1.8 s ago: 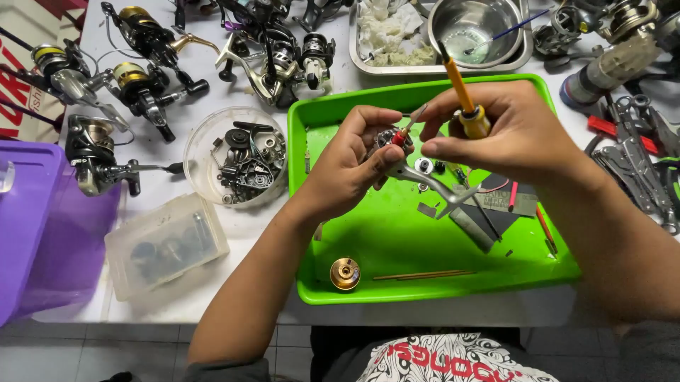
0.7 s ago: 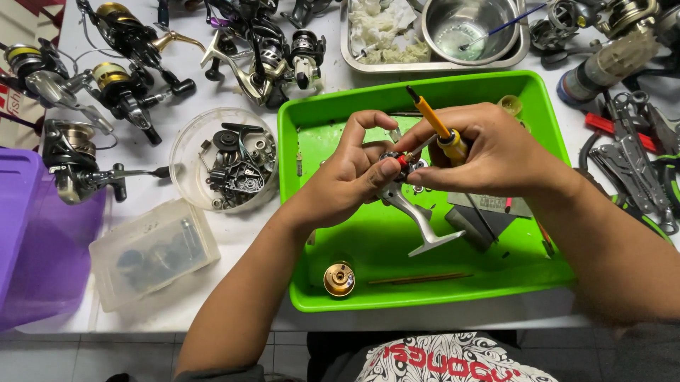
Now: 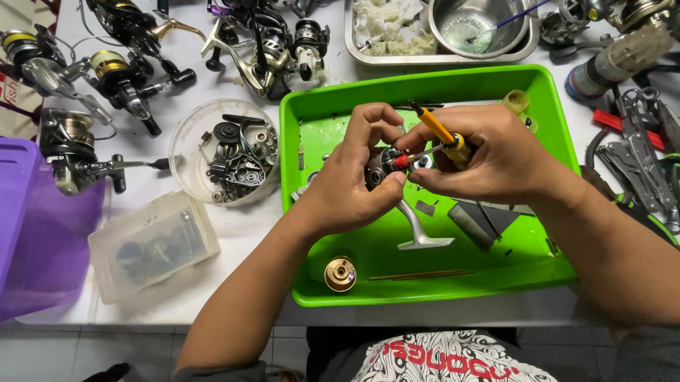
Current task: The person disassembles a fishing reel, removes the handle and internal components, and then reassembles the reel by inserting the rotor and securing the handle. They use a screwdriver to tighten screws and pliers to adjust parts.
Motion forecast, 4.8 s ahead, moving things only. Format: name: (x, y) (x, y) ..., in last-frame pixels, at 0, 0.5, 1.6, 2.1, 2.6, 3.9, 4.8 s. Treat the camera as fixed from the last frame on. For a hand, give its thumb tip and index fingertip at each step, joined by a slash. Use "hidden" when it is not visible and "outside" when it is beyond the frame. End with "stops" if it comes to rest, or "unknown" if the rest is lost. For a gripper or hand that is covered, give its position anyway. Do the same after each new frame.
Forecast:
silver fishing reel body with red collar: (389, 172) (384, 171) (381, 178) (380, 181) (383, 181) (387, 175) (345, 122)
yellow-handled screwdriver with orange shaft: (447, 139) (450, 140) (450, 166) (452, 173) (454, 172) (453, 147) (550, 40)
left hand: (400, 177)/(398, 125) (395, 181)/(396, 128) (387, 186)/(392, 137) (387, 190)/(392, 143) (392, 193)/(402, 144) (406, 190)/(408, 141) (379, 133)/(354, 101)
right hand: (409, 176)/(405, 150) (407, 174)/(407, 153) (402, 187)/(396, 157) (409, 190)/(396, 164) (406, 195)/(398, 167) (409, 185)/(404, 149) (523, 86)/(547, 22)

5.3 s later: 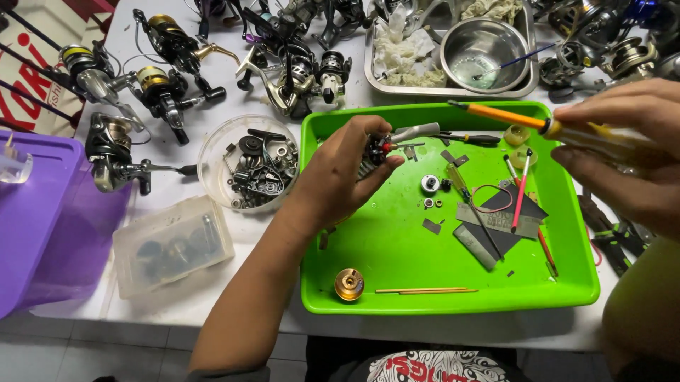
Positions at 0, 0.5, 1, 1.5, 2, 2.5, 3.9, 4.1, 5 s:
silver fishing reel body with red collar: (379, 146) (396, 157) (397, 159) (396, 160) (404, 156) (403, 154) (388, 150) (390, 152) (396, 152)
yellow-handled screwdriver with orange shaft: (555, 129) (508, 160) (496, 161) (493, 158) (492, 161) (490, 162) (484, 156) (483, 163) (482, 165)
left hand: (399, 162)/(385, 135) (411, 169)/(402, 149) (413, 172)/(405, 149) (411, 171)/(404, 148) (409, 167)/(405, 148) (404, 163)/(400, 146) (403, 158)/(383, 142) (390, 154)/(385, 145) (380, 150)/(389, 152)
right hand: (560, 154)/(566, 111) (520, 173)/(512, 143) (502, 169)/(495, 151) (503, 168)/(494, 150) (496, 176)/(502, 146) (491, 186)/(502, 140) (480, 175)/(494, 151) (486, 185)/(497, 144) (491, 173)/(493, 164)

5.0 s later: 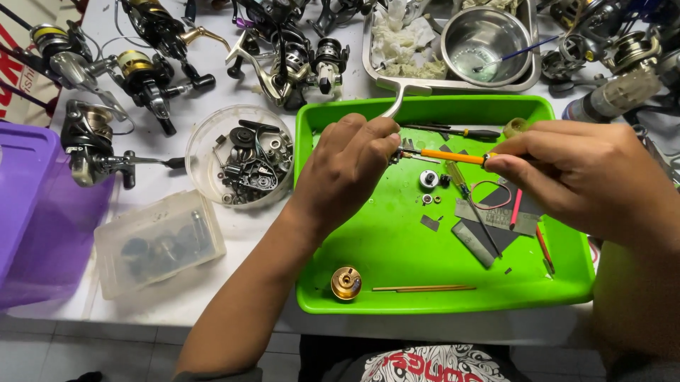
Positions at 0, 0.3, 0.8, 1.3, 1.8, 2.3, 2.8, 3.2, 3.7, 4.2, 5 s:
yellow-handled screwdriver with orange shaft: (484, 161) (484, 154) (485, 155) (485, 158) (488, 161) (488, 162) (491, 166) (490, 168) (460, 152) (464, 152) (478, 163)
left hand: (378, 144)/(389, 146) (371, 142)/(385, 143) (375, 140)/(386, 142) (373, 135)/(387, 139) (375, 137)/(387, 144) (377, 137)/(389, 147) (409, 168)/(409, 136) (400, 164)/(401, 139) (396, 156)/(399, 130) (393, 152)/(394, 130) (400, 160)/(401, 135)
right hand: (493, 170)/(495, 160) (486, 173)/(496, 149) (490, 164)/(493, 152) (478, 181)/(491, 141) (481, 177)/(505, 152) (480, 178)/(490, 148) (489, 189)/(481, 156) (487, 189)/(493, 154) (482, 166)/(469, 149) (475, 167)/(473, 148) (479, 181)/(466, 155)

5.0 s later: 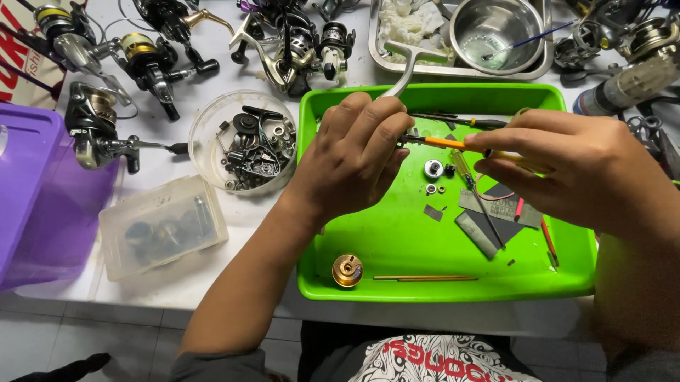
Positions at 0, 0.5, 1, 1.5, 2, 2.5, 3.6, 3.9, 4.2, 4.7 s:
silver fishing reel body with red collar: (402, 136) (403, 135) (400, 138) (358, 96) (386, 114) (441, 135) (453, 158) (452, 159) (453, 160) (451, 166)
yellow-handled screwdriver with orange shaft: (484, 151) (483, 152) (487, 153) (427, 210) (412, 265) stops
left hand: (404, 147)/(406, 122) (401, 143)/(407, 123) (404, 148)/(407, 126) (363, 110)/(366, 79) (372, 117)/(388, 97) (440, 157)/(450, 129) (448, 183)/(459, 149) (444, 181)/(462, 153) (438, 183)/(467, 148) (444, 195)/(466, 154)
right hand: (485, 170)/(472, 143) (489, 167)/(472, 148) (483, 172)/(468, 151) (440, 220)/(420, 205) (461, 136)/(465, 96) (481, 60)/(450, 51) (477, 88)/(466, 80) (476, 88)/(466, 81) (478, 86)/(467, 81) (464, 91)/(455, 97)

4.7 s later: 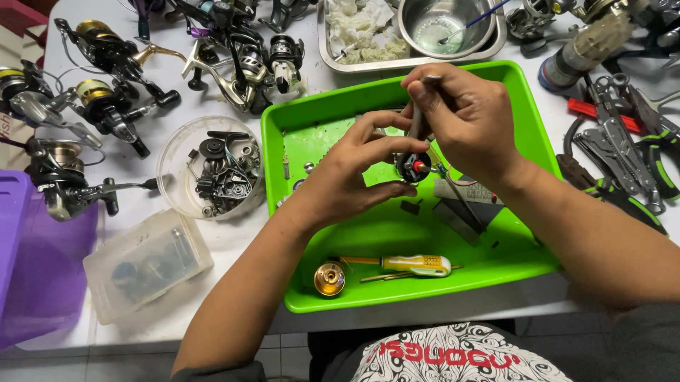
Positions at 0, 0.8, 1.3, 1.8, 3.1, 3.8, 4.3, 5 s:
left hand: (414, 190)/(425, 148) (419, 196)/(412, 151) (415, 187)/(414, 161) (415, 188)/(417, 163) (403, 186)/(416, 156) (395, 183)/(418, 157) (406, 189)/(421, 154) (407, 183)/(415, 159)

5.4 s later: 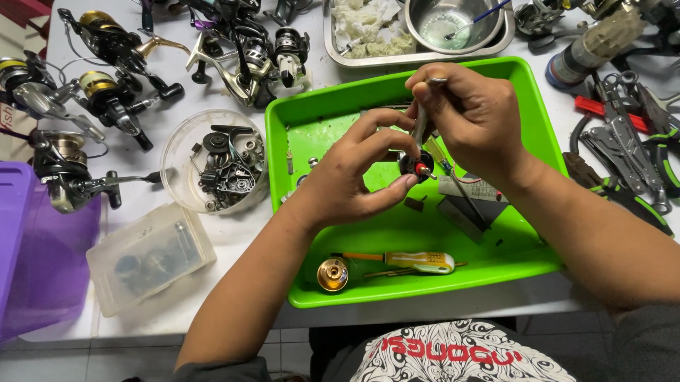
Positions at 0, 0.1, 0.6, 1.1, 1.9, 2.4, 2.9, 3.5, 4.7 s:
silver fishing reel body with red collar: (416, 161) (416, 161) (417, 160) (418, 161) (421, 152) (413, 127) (387, 83) (345, 42) (367, 80)
left hand: (414, 180)/(416, 158) (414, 179)/(416, 159) (413, 175)/(412, 156) (413, 177)/(417, 156) (418, 182)/(412, 112) (409, 165)/(402, 58) (402, 118)/(377, 33) (361, 68)/outside (378, 108)/(356, 49)
right hand: (419, 86)/(412, 91) (419, 86)/(412, 91) (419, 85)/(412, 90) (419, 85)/(412, 90) (424, 82)/(408, 73) (440, 90)/(425, 37) (455, 76)/(449, 53) (444, 85)/(465, 112) (426, 114)/(455, 131)

